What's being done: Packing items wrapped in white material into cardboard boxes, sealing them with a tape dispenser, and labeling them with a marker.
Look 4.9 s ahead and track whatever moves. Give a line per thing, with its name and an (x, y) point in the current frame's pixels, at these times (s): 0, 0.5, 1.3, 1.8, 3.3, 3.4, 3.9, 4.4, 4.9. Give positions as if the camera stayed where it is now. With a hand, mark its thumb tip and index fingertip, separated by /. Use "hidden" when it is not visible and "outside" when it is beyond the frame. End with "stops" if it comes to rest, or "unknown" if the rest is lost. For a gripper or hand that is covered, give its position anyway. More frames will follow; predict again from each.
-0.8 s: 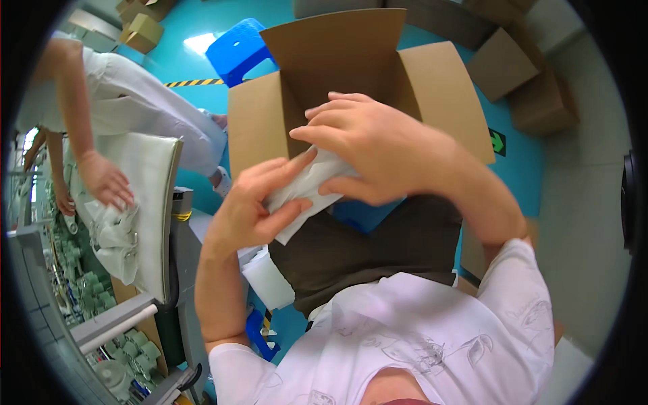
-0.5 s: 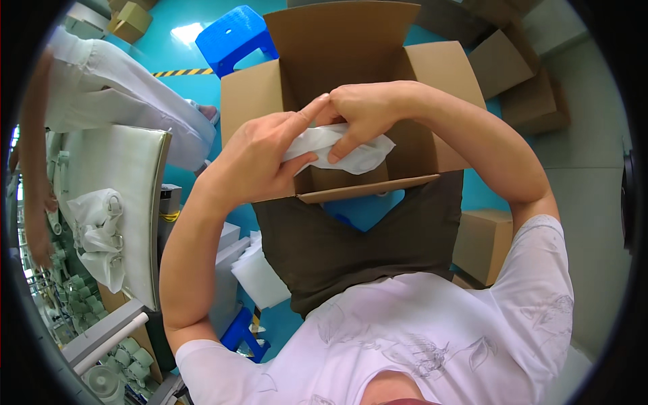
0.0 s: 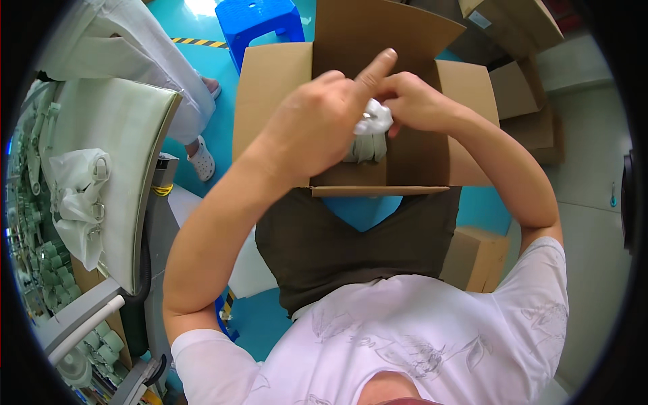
white wrapped item: (372, 118) (400, 168) (336, 177) (326, 181) (343, 169) (343, 169) (343, 169) (343, 169) hidden
white wrapped item: (79, 177) (79, 177) (79, 177) (79, 177) (150, 153) (182, 152) (335, 145) (387, 178) (351, 174)
left hand: (355, 118)/(393, 56) (388, 154)/(411, 131) unknown
right hand: (366, 114)/(364, 113) (371, 162)/(376, 154) (344, 185)/(349, 180) (346, 184)/(346, 180) (399, 190)/(391, 177) (399, 182)/(387, 169) (367, 145)/(355, 122) (374, 173)/(373, 170) (368, 182)/(368, 181)

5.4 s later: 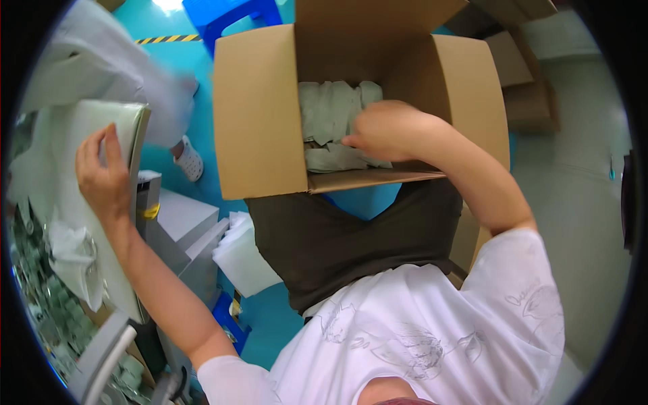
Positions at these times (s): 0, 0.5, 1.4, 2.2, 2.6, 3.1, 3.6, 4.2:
white foam sheet: hidden (253, 266) (249, 249) (362, 95) (333, 118) (351, 115) (343, 116) (343, 116)
left hand: (111, 129)/(105, 127) (204, 225)/(200, 227) (248, 257)/(243, 256) (338, 74)/(332, 70) (307, 102)/(296, 93) (355, 139)/(355, 117) (278, 42)/(278, 39) (237, 238)/(225, 241)
right hand: (359, 150)/(379, 147) (391, 180)/(396, 164) (392, 182)/(398, 166) (377, 180)/(384, 172) (373, 182)/(377, 180) (382, 181)/(386, 179) (379, 185)/(388, 175) (387, 174)/(394, 159)

